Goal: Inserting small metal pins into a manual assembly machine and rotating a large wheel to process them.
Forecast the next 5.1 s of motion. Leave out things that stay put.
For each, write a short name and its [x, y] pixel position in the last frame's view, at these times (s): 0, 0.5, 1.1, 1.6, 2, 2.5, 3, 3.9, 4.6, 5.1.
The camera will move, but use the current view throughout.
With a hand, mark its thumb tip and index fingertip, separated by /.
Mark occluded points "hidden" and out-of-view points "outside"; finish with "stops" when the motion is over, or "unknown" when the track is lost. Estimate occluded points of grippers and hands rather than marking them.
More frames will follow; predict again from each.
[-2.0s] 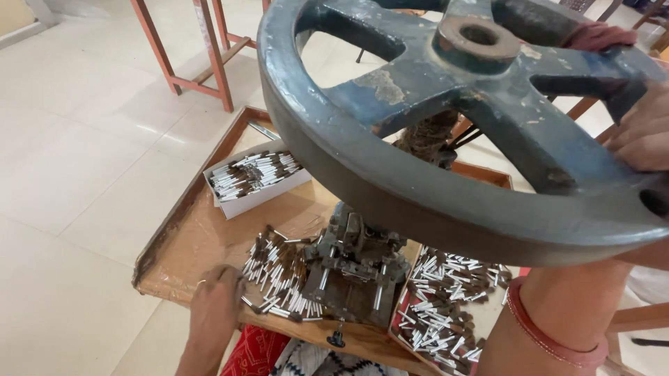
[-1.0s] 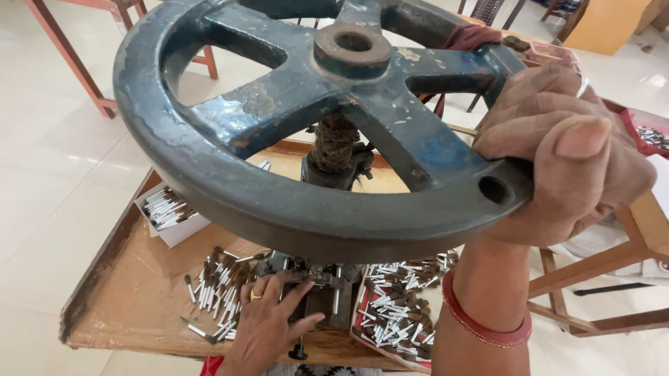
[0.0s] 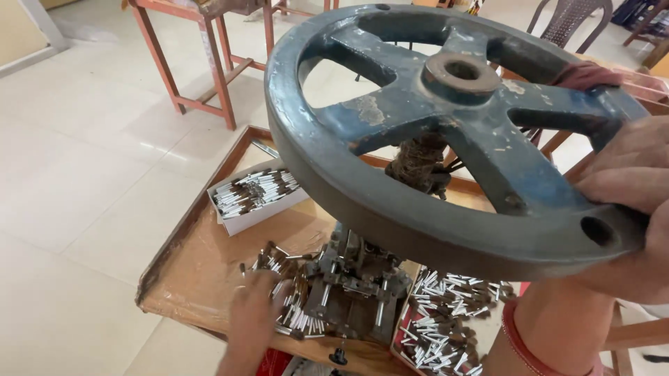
large blue spoked handwheel: [460, 84] [481, 84] [487, 89] [492, 77] [501, 97] [478, 93] [472, 86] [490, 89] [523, 93] [485, 86]
metal pin with brown tip: hidden [311, 282] [371, 286] [370, 281] hidden hidden hidden hidden hidden hidden
metal pin with brown tip: hidden hidden hidden hidden hidden hidden [240, 265] [370, 284] hidden hidden
left hand: [288, 284]/[280, 282] [306, 283]/[303, 276] [371, 324]/[363, 280] [372, 322]/[367, 284] [360, 310]/[369, 290] [424, 354]/[428, 328] [235, 278]/[236, 262] [374, 296]/[359, 284] [365, 311]/[364, 287] [416, 341]/[423, 316]
right hand: [599, 184]/[616, 170] outside/[647, 172] [649, 198]/[645, 184] outside [408, 150]/[422, 204] [547, 225]/[596, 190] [515, 223]/[582, 185] outside/[647, 205] [427, 173]/[443, 204] outside/[621, 193]

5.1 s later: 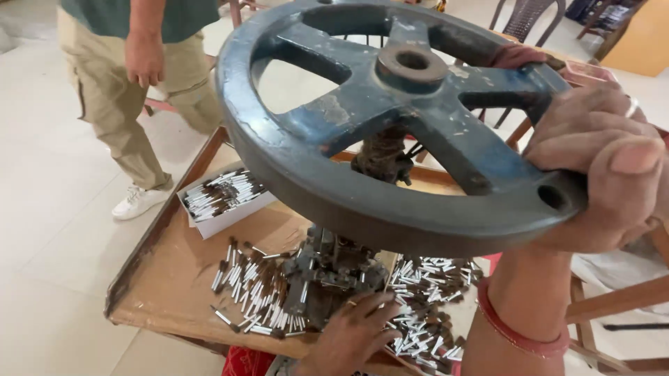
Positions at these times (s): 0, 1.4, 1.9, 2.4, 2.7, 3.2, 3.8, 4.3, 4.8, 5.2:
large blue spoked handwheel: [411, 73] [413, 76] [422, 86] [413, 79] [402, 76] [408, 78] [416, 75] [372, 91] [404, 80] [416, 81]
metal pin with brown tip: hidden hidden hidden hidden [220, 275] [309, 288] [347, 282] hidden hidden hidden
left hand: [390, 327]/[395, 302] [351, 315]/[335, 275] [342, 307]/[338, 285] [397, 319]/[405, 299] [228, 285]/[220, 285] [302, 297]/[299, 291] [350, 320]/[337, 282] [343, 302]/[336, 281] [280, 276]/[272, 275] [243, 282]/[244, 265]
right hand: [613, 156]/[540, 163] [606, 165]/[558, 177] [335, 158]/[375, 209] [617, 169]/[568, 162] [491, 183]/[527, 161] [522, 193]/[571, 157] [618, 159]/[544, 161] [408, 223]/[405, 197] [499, 179]/[525, 175] [507, 178]/[526, 169]

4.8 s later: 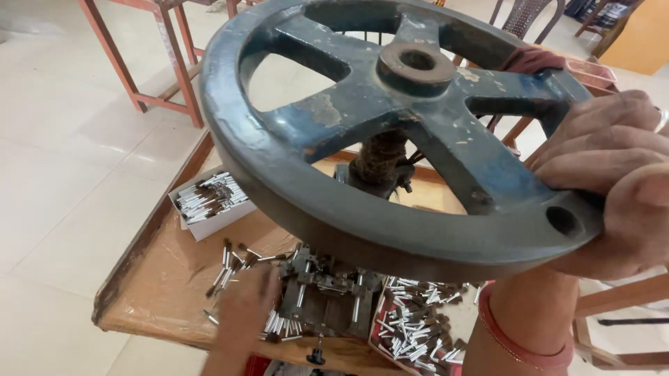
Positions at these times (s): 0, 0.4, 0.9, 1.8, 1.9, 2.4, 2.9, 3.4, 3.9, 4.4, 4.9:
large blue spoked handwheel: [415, 73] [429, 74] [428, 69] [462, 79] [455, 70] [422, 82] [420, 76] [424, 67] [439, 62] [429, 67] [436, 63]
metal pin with brown tip: hidden [229, 273] [339, 279] hidden hidden hidden hidden hidden hidden hidden hidden
metal pin with brown tip: hidden hidden hidden hidden hidden hidden hidden [192, 261] [316, 285] [340, 280] [345, 282]
left hand: [275, 272]/[267, 271] [236, 278]/[237, 260] [334, 287]/[328, 282] [356, 302]/[352, 264] [353, 299]/[347, 266] [389, 338]/[386, 328] [213, 269]/[213, 269] [200, 271]/[190, 273] [304, 294]/[305, 286] [344, 308]/[330, 269] [340, 320]/[335, 278]
right hand: [511, 182]/[539, 179] [522, 181]/[541, 173] [653, 160]/[587, 172] [428, 354]/[410, 282] outside/[312, 298] [604, 214]/[578, 221] [546, 206]/[543, 173] [641, 167]/[536, 159] outside/[649, 166] [615, 169]/[578, 157] [646, 191]/[621, 163]

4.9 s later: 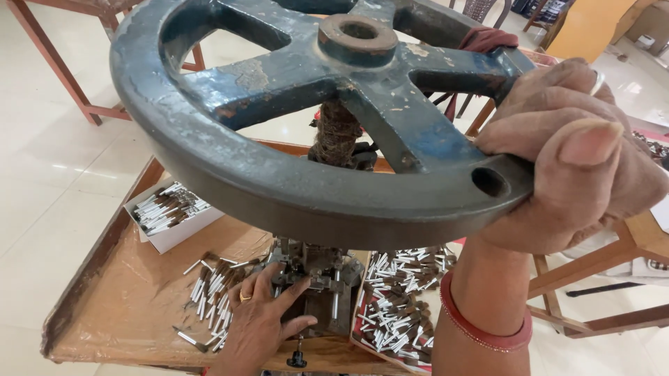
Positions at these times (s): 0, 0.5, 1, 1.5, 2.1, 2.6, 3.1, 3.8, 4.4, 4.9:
large blue spoked handwheel: [356, 46] [327, 58] [356, 57] [358, 53] [352, 48] [357, 58] [352, 65] [346, 73] [360, 84] [363, 81]
metal pin with brown tip: hidden hidden hidden [202, 265] [304, 281] [313, 284] hidden hidden hidden hidden
metal pin with brown tip: hidden hidden hidden hidden hidden hidden hidden hidden [301, 295] [317, 295]
left hand: [314, 323]/[305, 280] [312, 308]/[309, 281] [380, 339]/[374, 314] [196, 276]/[191, 274] [310, 301]/[296, 279] [313, 323]/[305, 283] [311, 309]/[300, 286] [208, 300]/[201, 303] [295, 307]/[289, 304] [320, 331]/[309, 288]
right hand: [562, 159]/[543, 135] [246, 164]/[311, 192] [538, 173]/[488, 157] [545, 145]/[506, 135] [533, 143]/[547, 106] [520, 154]/[517, 135] unknown

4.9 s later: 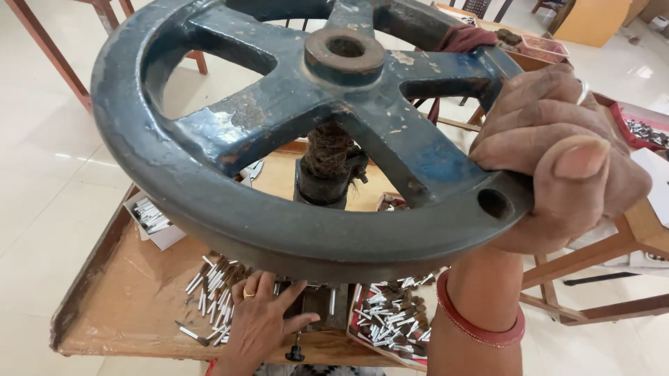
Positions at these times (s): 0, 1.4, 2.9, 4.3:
metal pin with brown tip: hidden [177, 297] [312, 280] hidden
left hand: [316, 320]/[303, 278] [173, 297]/[170, 296] [313, 318]/[303, 280] [191, 293]/[186, 288]
right hand: [555, 141]/[488, 147] [421, 197]/[464, 158] [555, 140]/[508, 151] [435, 181]/[462, 152]

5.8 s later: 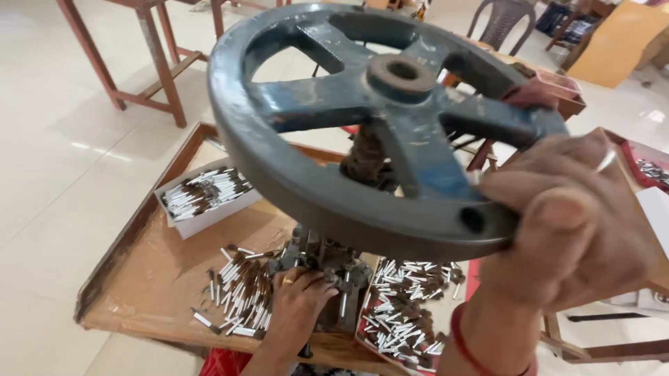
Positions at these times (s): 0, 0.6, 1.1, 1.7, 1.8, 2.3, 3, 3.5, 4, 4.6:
metal pin with brown tip: hidden [222, 295] [290, 287] [335, 281] [336, 282] hidden hidden hidden hidden hidden
metal pin with brown tip: hidden hidden hidden hidden hidden hidden hidden [245, 284] [328, 279] [331, 276]
left hand: [332, 297]/[334, 284] [224, 304]/[214, 302] [281, 298]/[278, 289] [341, 312]/[327, 273] [335, 316]/[327, 278] [336, 297]/[328, 279] [215, 291]/[211, 288] [247, 288]/[242, 281] [337, 303]/[320, 272] [334, 314]/[325, 279]
right hand: [557, 206]/[485, 185] [481, 188]/[509, 175] [601, 175]/[527, 170] [580, 181]/[516, 168] [576, 183]/[519, 172] [399, 203]/[421, 200] [481, 192]/[520, 178] [610, 161]/[538, 166] [583, 159]/[533, 160] [621, 152]/[566, 170]

